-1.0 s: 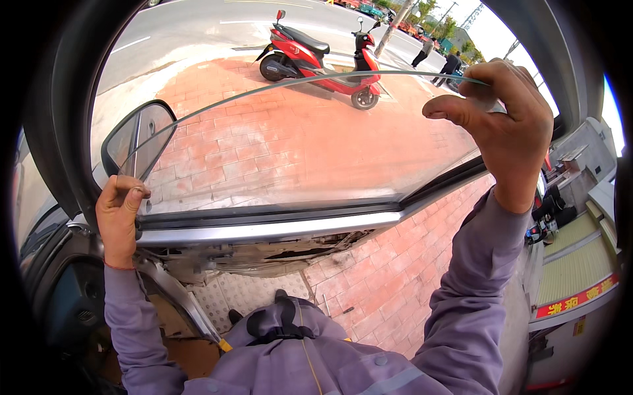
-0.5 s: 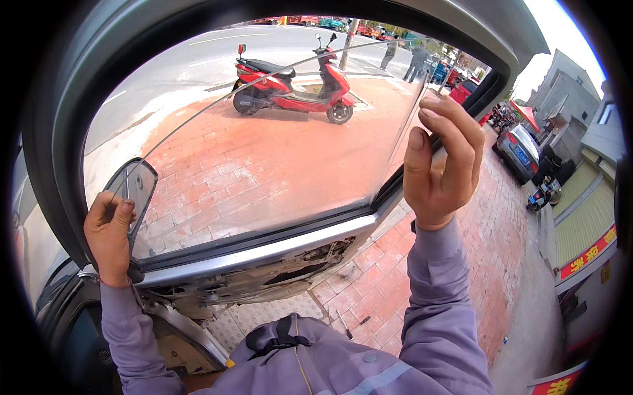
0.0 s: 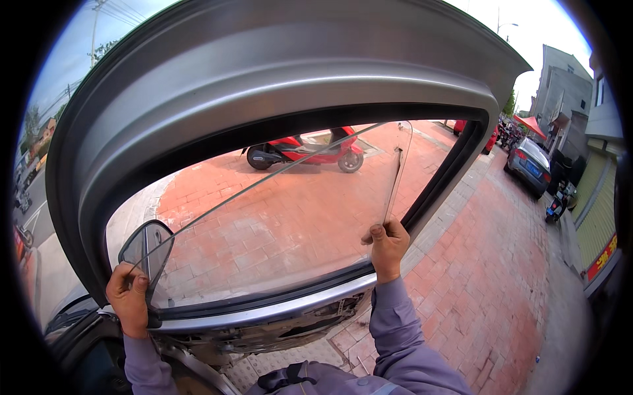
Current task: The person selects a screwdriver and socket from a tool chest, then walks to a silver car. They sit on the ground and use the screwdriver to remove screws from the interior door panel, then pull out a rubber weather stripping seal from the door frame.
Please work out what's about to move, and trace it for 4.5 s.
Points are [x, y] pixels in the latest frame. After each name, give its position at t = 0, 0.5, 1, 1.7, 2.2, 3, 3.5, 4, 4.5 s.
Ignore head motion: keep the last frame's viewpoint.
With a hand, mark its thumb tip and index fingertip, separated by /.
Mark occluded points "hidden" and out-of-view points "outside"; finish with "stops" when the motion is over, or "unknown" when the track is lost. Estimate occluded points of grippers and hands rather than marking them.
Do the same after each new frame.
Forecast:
clear car window glass pane: [292, 222] [292, 205] [266, 206] [252, 230] [258, 231] [260, 266] [266, 276] [252, 282] [266, 280]
left hand: [143, 273]/[139, 276] [128, 272]/[124, 268] [114, 264]/[106, 251] [127, 260]/[121, 248] [147, 257]/[141, 247] [198, 261]/[190, 253] [233, 272]/[224, 263] [185, 339]/[176, 333] [170, 326]/[162, 317]
right hand: [371, 224]/[372, 229] [393, 210]/[391, 213] [402, 197]/[398, 205] [404, 200]/[396, 205] [388, 215]/[398, 206] [325, 224]/[347, 205] [344, 238]/[359, 229] [349, 234]/[361, 225] [367, 230]/[374, 222]

